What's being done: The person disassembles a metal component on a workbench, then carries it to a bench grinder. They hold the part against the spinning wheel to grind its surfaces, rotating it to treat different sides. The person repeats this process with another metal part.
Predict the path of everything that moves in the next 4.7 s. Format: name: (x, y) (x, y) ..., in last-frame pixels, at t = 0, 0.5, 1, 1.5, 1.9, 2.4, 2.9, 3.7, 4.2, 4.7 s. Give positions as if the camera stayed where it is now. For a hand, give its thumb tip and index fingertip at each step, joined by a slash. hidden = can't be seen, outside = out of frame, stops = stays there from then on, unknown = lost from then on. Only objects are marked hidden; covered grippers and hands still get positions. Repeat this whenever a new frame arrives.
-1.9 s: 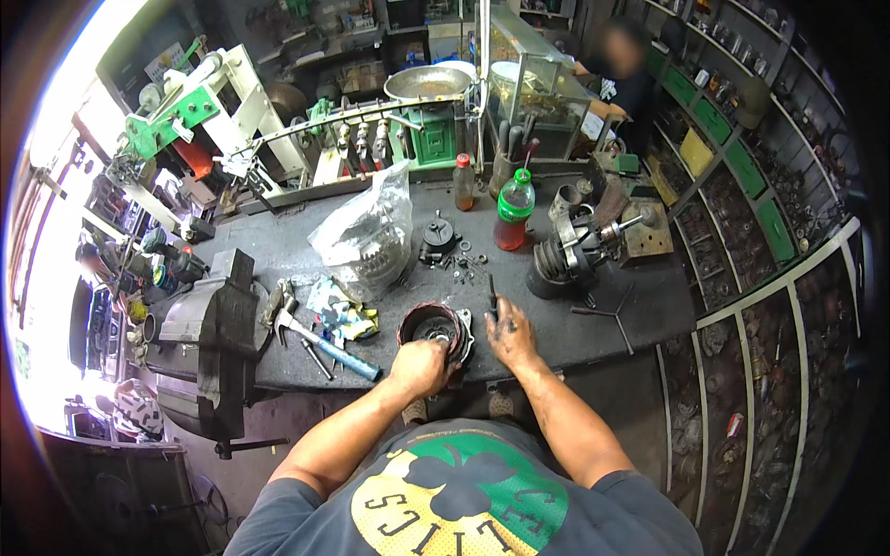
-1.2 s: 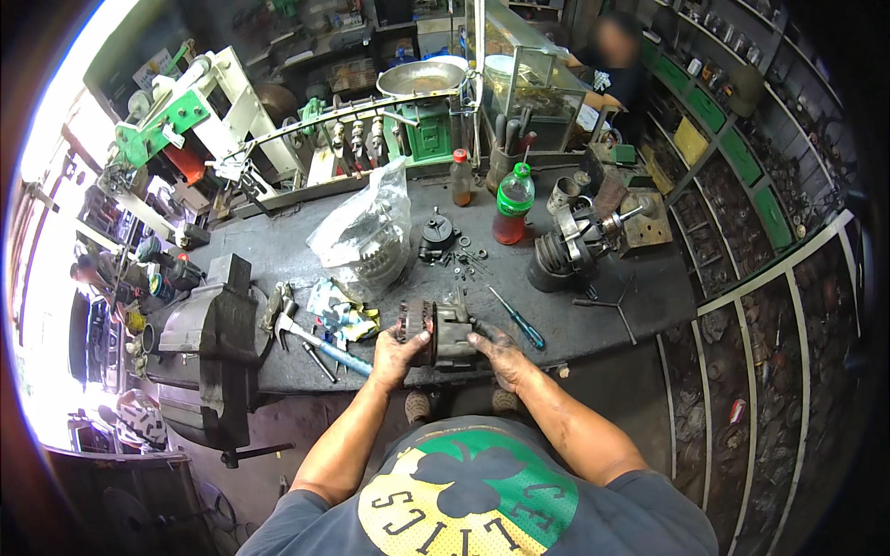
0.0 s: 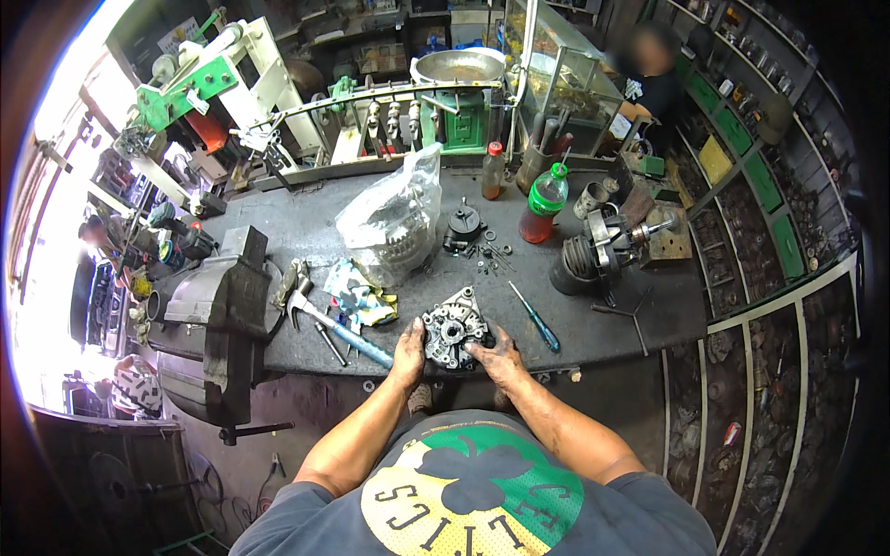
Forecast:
silver alternator end housing: (453, 328) (459, 321) (532, 294) (530, 308) stops
left hand: (419, 318)/(436, 319) (425, 311)/(439, 305) (452, 262)/(451, 249) (402, 356)/(400, 349) (421, 353)/(421, 344) (425, 322)/(423, 311) (435, 324)/(427, 316) (438, 324)/(421, 313) (439, 329)/(421, 316) (438, 326)/(422, 321)
right hand: (466, 346)/(485, 321) (475, 331)/(500, 302) (558, 302)/(541, 296) (549, 320)/(561, 306) (552, 325)/(570, 312) (552, 330)/(573, 318) (548, 336)/(570, 318) (571, 365)/(597, 342) (578, 389)/(603, 372) (567, 365)/(590, 340)

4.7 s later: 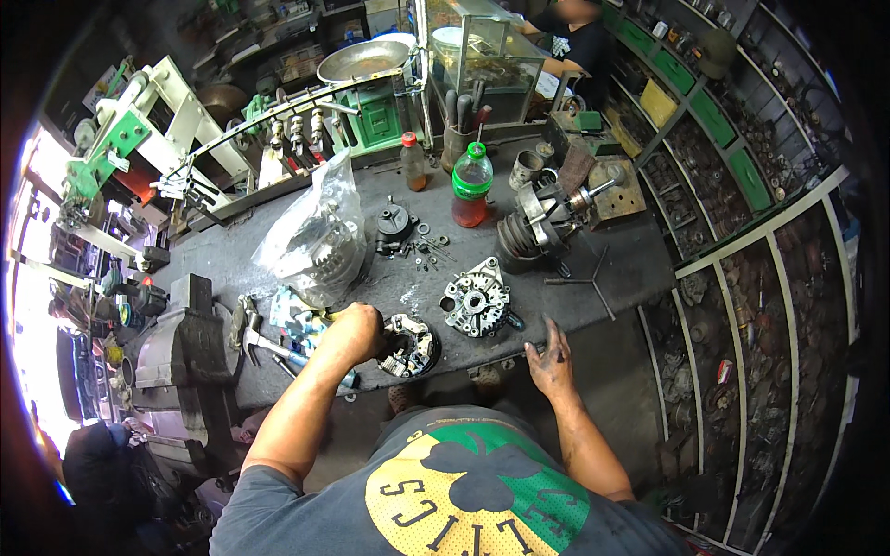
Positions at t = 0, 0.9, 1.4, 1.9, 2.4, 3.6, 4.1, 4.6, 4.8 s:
silver alternator end housing: (476, 300) (471, 293) (532, 331) (555, 359) (390, 333) (351, 518) (455, 541) outside outside
alternator stator with rectifier: (407, 346) (407, 346) (407, 346) (407, 346) hidden (377, 351) (352, 393) (305, 521) outside
left hand: (386, 336)/(369, 334) (353, 354)/(348, 338) (400, 310)/(401, 295) (430, 263)/(429, 247) (406, 394)/(404, 372) (365, 522)/(360, 527) (465, 541)/(459, 546) outside outside
right hand: (529, 347)/(548, 317) (463, 337)/(486, 280) (583, 345)/(530, 321) (604, 369)/(552, 342) (451, 326)/(397, 328) (411, 335)/(408, 336) (373, 376)/(363, 364) (316, 493)/(314, 488) (278, 529)/(276, 526)

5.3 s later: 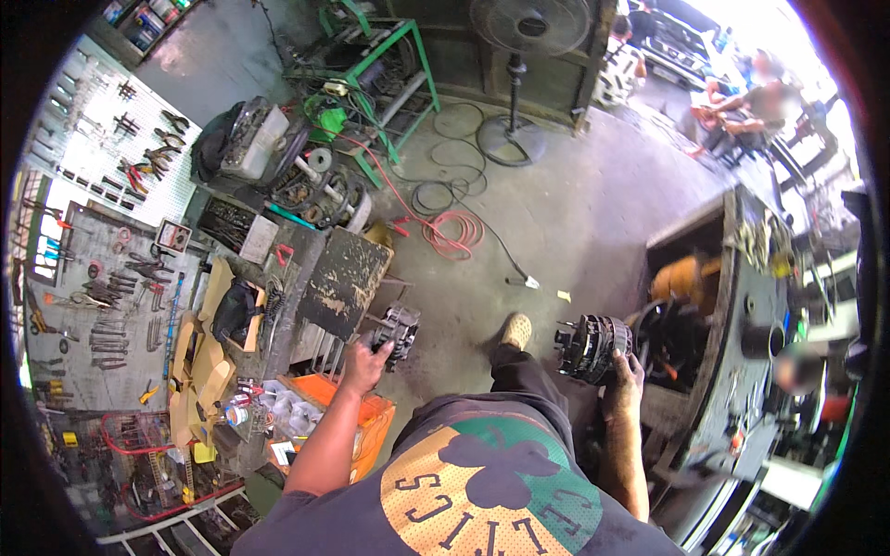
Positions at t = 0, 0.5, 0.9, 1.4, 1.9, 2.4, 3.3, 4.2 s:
silver alternator end housing: (395, 334) (410, 239) (451, 156) (549, 129) (666, 96) (753, 119) (802, 150) (822, 189)
alternator stator with rectifier: (595, 349) (635, 280) (605, 327) hidden hidden hidden hidden (815, 207)
left hand: (392, 345)/(389, 342) (414, 236)/(402, 237) (453, 154)/(440, 153) (555, 131)/(540, 129) (670, 95)/(663, 92) (755, 118)/(748, 113) (801, 145)/(800, 148) (822, 185)/(821, 186)
right hand: (617, 351)/(615, 344) (626, 269)/(635, 280) (600, 314)/(599, 318) (658, 221)/(654, 235) (706, 184)/(702, 198) (737, 200)/(731, 214) (786, 203)/(783, 214) (810, 217)/(807, 223)

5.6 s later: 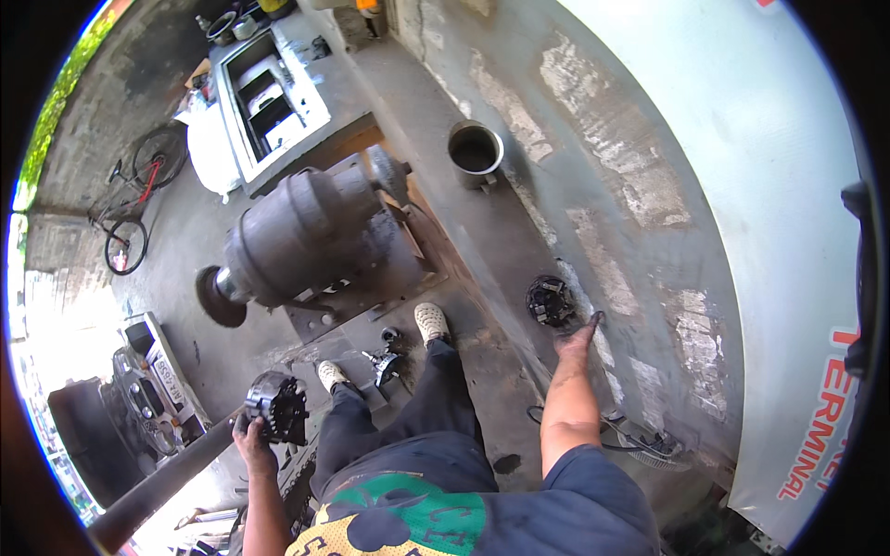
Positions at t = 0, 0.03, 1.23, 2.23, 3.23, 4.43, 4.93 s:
silver alternator end housing: (277, 407) (277, 404) (300, 360) (291, 339) (293, 343) (278, 349) (286, 343)
left hand: (259, 419)/(261, 410) (259, 416)/(262, 407) (278, 372)/(280, 344) (271, 328)/(279, 321) (281, 338)/(284, 321) (270, 351)/(274, 334) (276, 336)/(282, 330)
right hand: (601, 310)/(572, 302) (603, 311)/(573, 303) (312, 355)/(317, 326) (286, 317)/(299, 317) (278, 332)/(307, 303) (258, 341)/(287, 308) (269, 326)/(287, 316)

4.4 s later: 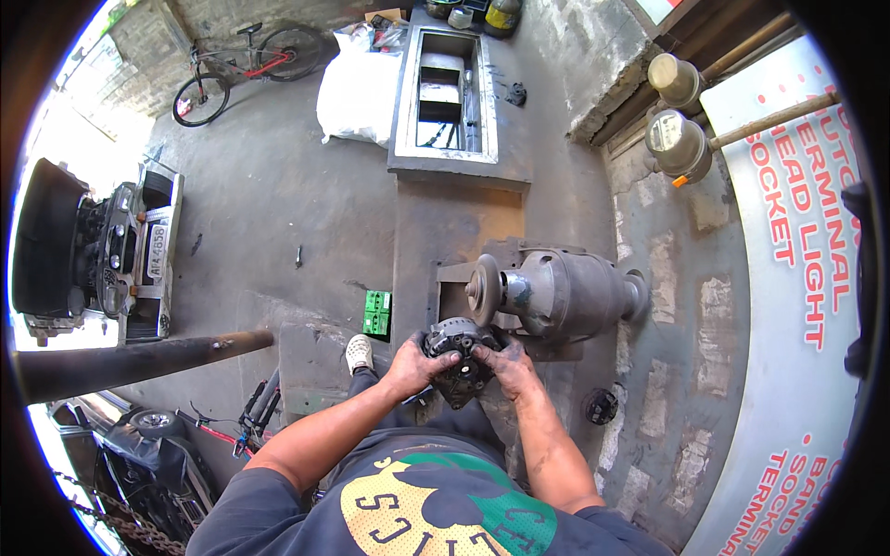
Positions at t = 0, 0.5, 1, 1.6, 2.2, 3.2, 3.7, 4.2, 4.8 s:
left hand: (458, 357)/(439, 337) (470, 347)/(451, 338) (460, 377)/(444, 337) (459, 373)/(442, 338) (458, 378)/(445, 344) (461, 355)/(446, 337) (460, 390)/(441, 346) (462, 359)/(451, 340) (468, 347)/(454, 327)
right hand: (474, 347)/(479, 326) (483, 339)/(478, 333) (482, 368)/(490, 343) (479, 358)/(486, 334) (473, 357)/(491, 336) (466, 341)/(481, 339) (483, 378)/(490, 345) (482, 343)/(493, 339) (484, 343)/(491, 338)

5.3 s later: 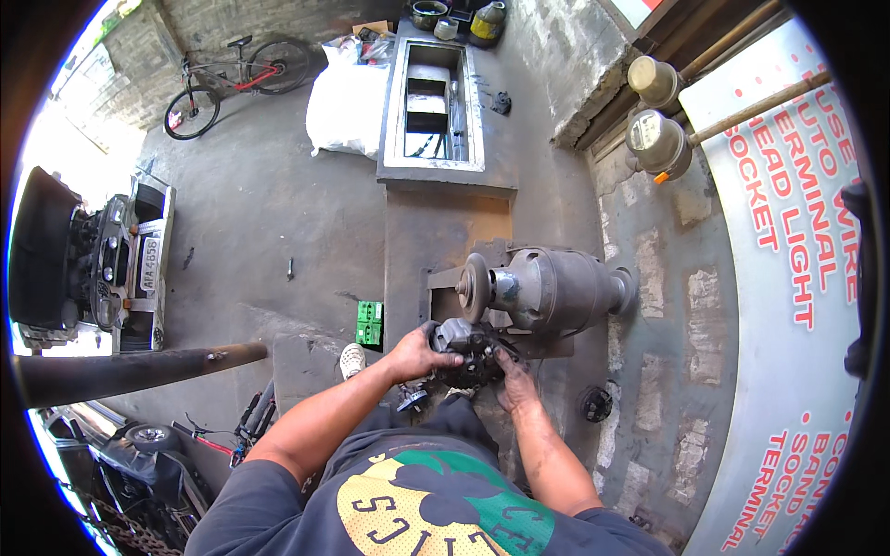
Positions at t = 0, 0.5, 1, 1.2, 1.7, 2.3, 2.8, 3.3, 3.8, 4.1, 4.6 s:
left hand: (460, 362)/(447, 331) (468, 353)/(450, 331) (467, 374)/(450, 333) (460, 372)/(441, 334) (454, 356)/(434, 338) (453, 367)/(436, 342) (447, 362)/(421, 340) (451, 360)/(425, 342) (445, 371)/(420, 347) (458, 372)/(436, 343) (460, 365)/(441, 339)
right hand: (497, 349)/(491, 338) (508, 341)/(489, 337) (505, 349)/(493, 339) (499, 345)/(488, 336) (489, 335)/(478, 334) (475, 358)/(474, 339) (467, 345)/(461, 333) (469, 340)/(461, 333) (465, 353)/(459, 334) (477, 358)/(480, 336) (483, 355)/(477, 343)

